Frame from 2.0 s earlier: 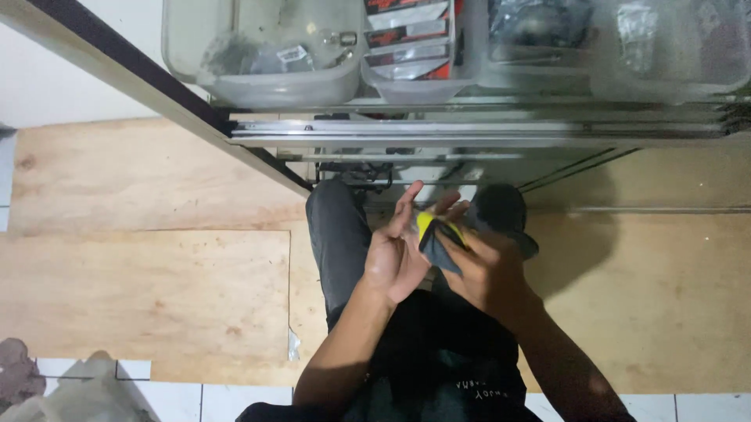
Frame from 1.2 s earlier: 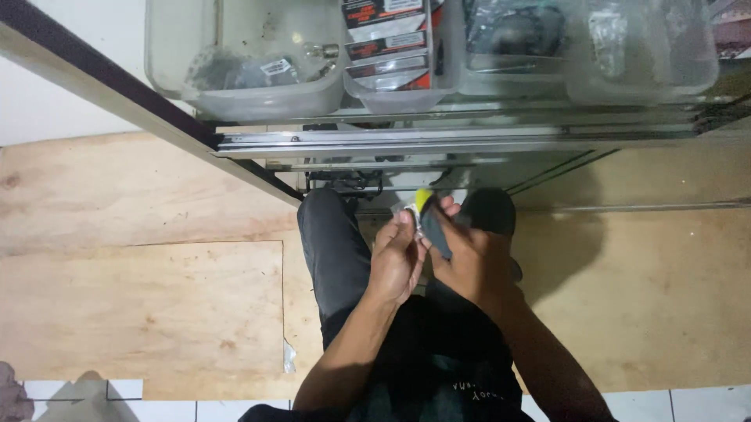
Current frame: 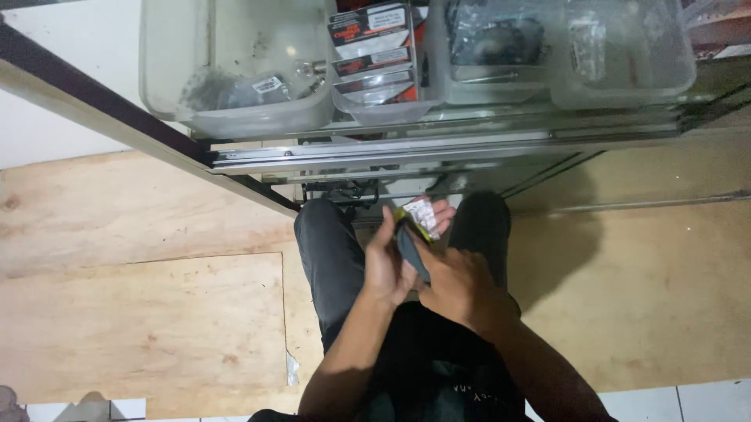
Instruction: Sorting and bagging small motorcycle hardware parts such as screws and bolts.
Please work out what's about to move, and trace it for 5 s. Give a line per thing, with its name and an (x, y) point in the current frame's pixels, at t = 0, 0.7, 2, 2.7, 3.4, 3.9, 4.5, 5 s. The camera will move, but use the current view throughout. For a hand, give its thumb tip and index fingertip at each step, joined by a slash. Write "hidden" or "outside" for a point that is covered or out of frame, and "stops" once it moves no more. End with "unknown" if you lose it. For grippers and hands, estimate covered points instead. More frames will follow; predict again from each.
yellow and gray cleaning cloth: (410, 246) (408, 254) (572, 244) (598, 260) (564, 277) (543, 272) (499, 271) (495, 268)
small clear bag of metal parts: (420, 217) (416, 225) (554, 167) hidden hidden (612, 52) stops
left hand: (378, 206)/(425, 198) (365, 204)/(424, 203) (532, 174)/(546, 165) (557, 52)/(555, 52) (621, 54)/(599, 71) (287, 153)/(308, 98) (237, 71)/(243, 68) (232, 58)/(244, 51)
right hand: (422, 289)/(413, 241) (420, 289)/(407, 255) (548, 241)/(559, 230) (574, 253)/(580, 241) (548, 264)/(553, 255) (529, 277)/(535, 256) (483, 282)/(485, 268) (480, 281)/(481, 267)

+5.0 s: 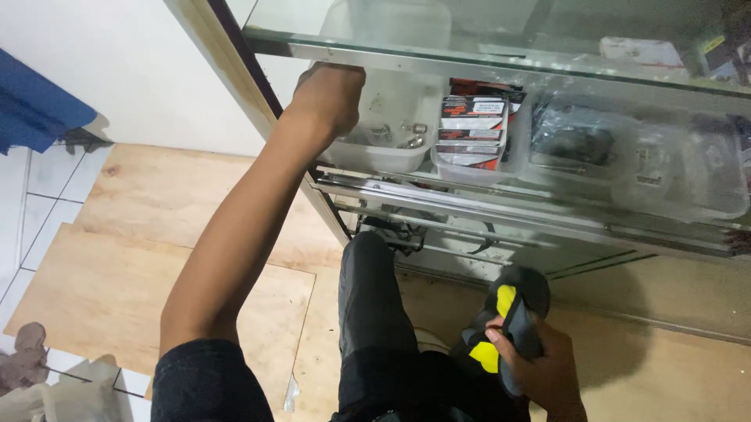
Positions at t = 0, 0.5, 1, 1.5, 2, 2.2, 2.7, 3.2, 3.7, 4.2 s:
yellow and gray cleaning cloth: (510, 332) (511, 327) (481, 301) (487, 299) (459, 303) (454, 283) (450, 274) (450, 270) (457, 271) (481, 270)
small clear bag of metal parts: hidden (360, 124) (460, 270) (466, 270) (461, 261) (457, 260) (444, 270) (442, 272) (444, 276) (451, 270)
left hand: (335, 100)/(345, 97) (351, 114)/(352, 98) (436, 259)/(447, 230) (462, 291)/(467, 294) (443, 263)/(463, 252) (436, 265)/(460, 254) (444, 269)/(460, 253) (439, 276)/(457, 263) (435, 274)/(454, 262) (431, 272)/(451, 266)
right hand: (493, 340)/(497, 328) (492, 333)/(495, 320) (451, 292)/(477, 269) (468, 291)/(464, 295) (445, 328)/(451, 296) (451, 308)/(451, 273) (450, 304)/(453, 258) (453, 303)/(451, 253) (451, 304)/(459, 268) (461, 300)/(482, 265)

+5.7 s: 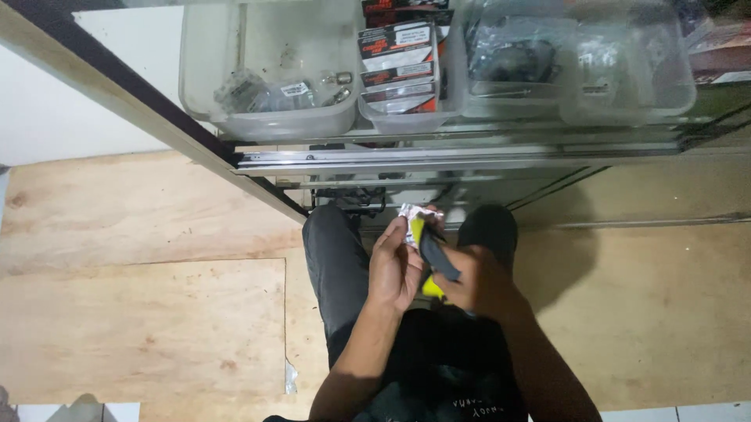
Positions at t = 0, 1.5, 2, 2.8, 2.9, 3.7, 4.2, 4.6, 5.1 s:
yellow and gray cleaning cloth: (433, 254) (473, 268) (480, 261) (430, 259) (439, 266) (425, 261) (424, 268) (451, 281) (431, 262)
small clear bag of metal parts: (417, 223) (416, 216) (454, 245) (410, 239) (411, 241) (418, 245) (430, 242) (417, 246) (419, 255)
left hand: (402, 224)/(410, 218) (405, 221)/(419, 220) (437, 257)/(406, 209) (388, 223)/(420, 213) (387, 223)/(419, 213) (397, 224)/(430, 220) (386, 222)/(433, 218) (379, 220)/(428, 212) (390, 222)/(436, 214)
right hand: (433, 277)/(437, 279) (462, 269)/(467, 276) (460, 241)/(474, 233) (435, 293)/(422, 253) (442, 299)/(428, 256) (433, 299)/(420, 256) (433, 302)/(417, 270) (445, 301)/(446, 295) (434, 299)/(433, 262)

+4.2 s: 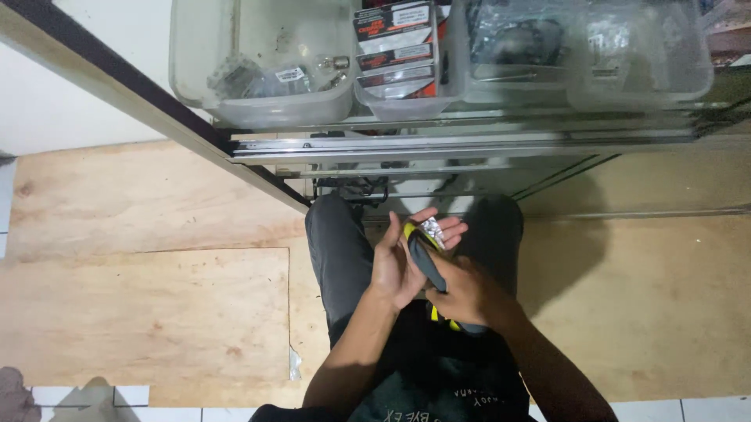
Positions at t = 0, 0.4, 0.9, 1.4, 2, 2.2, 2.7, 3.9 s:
yellow and gray cleaning cloth: (425, 258) (452, 272) (432, 252) (452, 278) (457, 289) (427, 259) (445, 282) (434, 265)
small clear bag of metal parts: (431, 232) (418, 236) (419, 245) (422, 239) (422, 250) (421, 240) (416, 249) (410, 254)
left hand: (385, 211)/(434, 207) (379, 208)/(429, 201) (389, 211)/(437, 203) (381, 205)/(435, 192) (382, 210)/(433, 197) (382, 210)/(434, 198) (374, 209)/(428, 195) (359, 219)/(419, 200)
right hand: (433, 292)/(418, 260) (445, 292)/(446, 285) (434, 289)/(434, 252) (447, 302)/(443, 291) (457, 314)/(446, 299) (429, 306)/(425, 252) (447, 316)/(448, 312) (434, 297)/(431, 278)

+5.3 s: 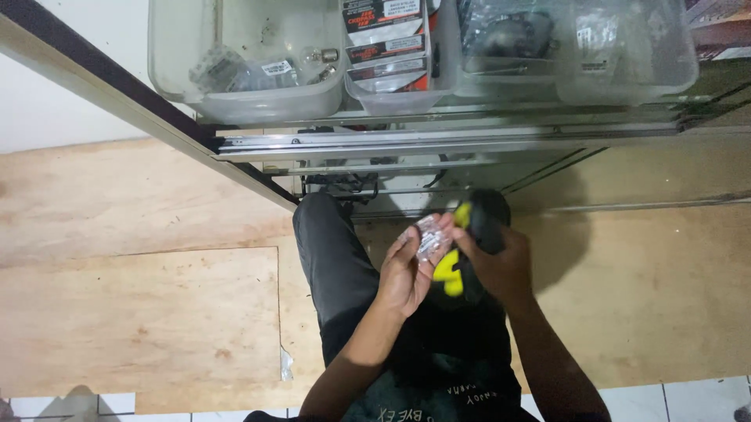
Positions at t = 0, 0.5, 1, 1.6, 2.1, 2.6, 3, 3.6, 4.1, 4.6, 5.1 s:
yellow and gray cleaning cloth: (469, 240) (449, 229) (424, 252) (414, 263) (457, 244) (433, 257) (457, 235) (440, 259) (449, 252) stops
small clear bag of metal parts: (431, 238) (421, 229) (433, 221) (418, 230) (430, 230) (423, 226) (426, 238) (427, 275) (426, 248) (423, 240) (426, 246)
left hand: (414, 229)/(435, 218) (406, 223)/(416, 220) (395, 218)/(435, 208) (387, 216)/(424, 206) (414, 226)/(428, 206) (409, 221)/(424, 208) (414, 234)/(423, 215) (439, 263)/(452, 238) (430, 250)/(445, 233) (429, 249)/(447, 224) (431, 247)/(443, 217)
right hand: (458, 230)/(468, 236) (446, 265)/(449, 226) (428, 281)/(422, 246) (415, 302)/(414, 285) (425, 256)/(440, 219) (441, 290)/(433, 251) (458, 266)/(455, 242) (458, 283)/(444, 259) (459, 289)/(455, 239) (447, 294)/(445, 245) (444, 296)/(446, 246)

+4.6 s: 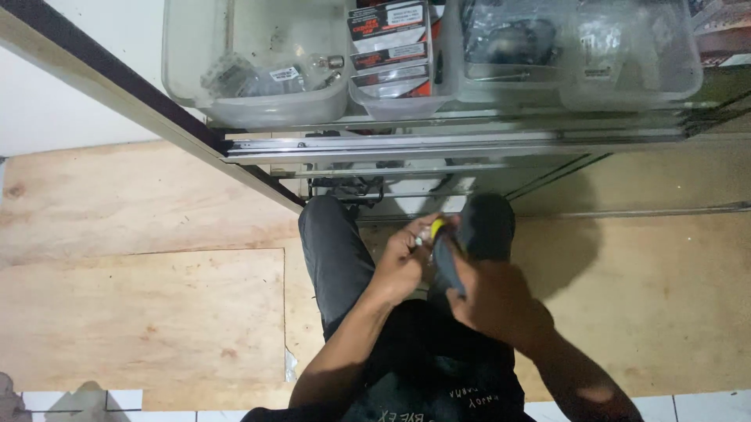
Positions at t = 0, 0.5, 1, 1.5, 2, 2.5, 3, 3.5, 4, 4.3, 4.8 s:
yellow and gray cleaning cloth: (446, 257) (449, 255) (471, 249) (444, 245) (447, 264) (435, 252) (441, 240) (457, 232) (483, 238) (505, 233) (560, 261)
small clear bag of metal parts: (426, 240) (429, 246) (436, 235) (450, 289) (422, 250) (419, 251) (427, 249) (428, 241) (442, 251) (471, 241) hidden
left hand: (432, 249)/(450, 224) (434, 247)/(446, 217) (435, 236)/(432, 201) (459, 281)/(459, 290) (430, 238)/(438, 216) (434, 257)/(439, 218) (421, 240)/(433, 216) (426, 239)/(433, 218) (450, 254)/(453, 247) (474, 256)/(480, 243) (608, 46)/(630, 37)
right hand: (451, 294)/(449, 245) (447, 296)/(450, 246) (448, 254)/(462, 239) (456, 275)/(450, 248) (443, 296)/(444, 272) (429, 293)/(430, 264) (433, 274)/(431, 256) (449, 260)/(455, 252) (459, 256)/(466, 245) (482, 246)/(490, 237) (543, 256)/(541, 243)

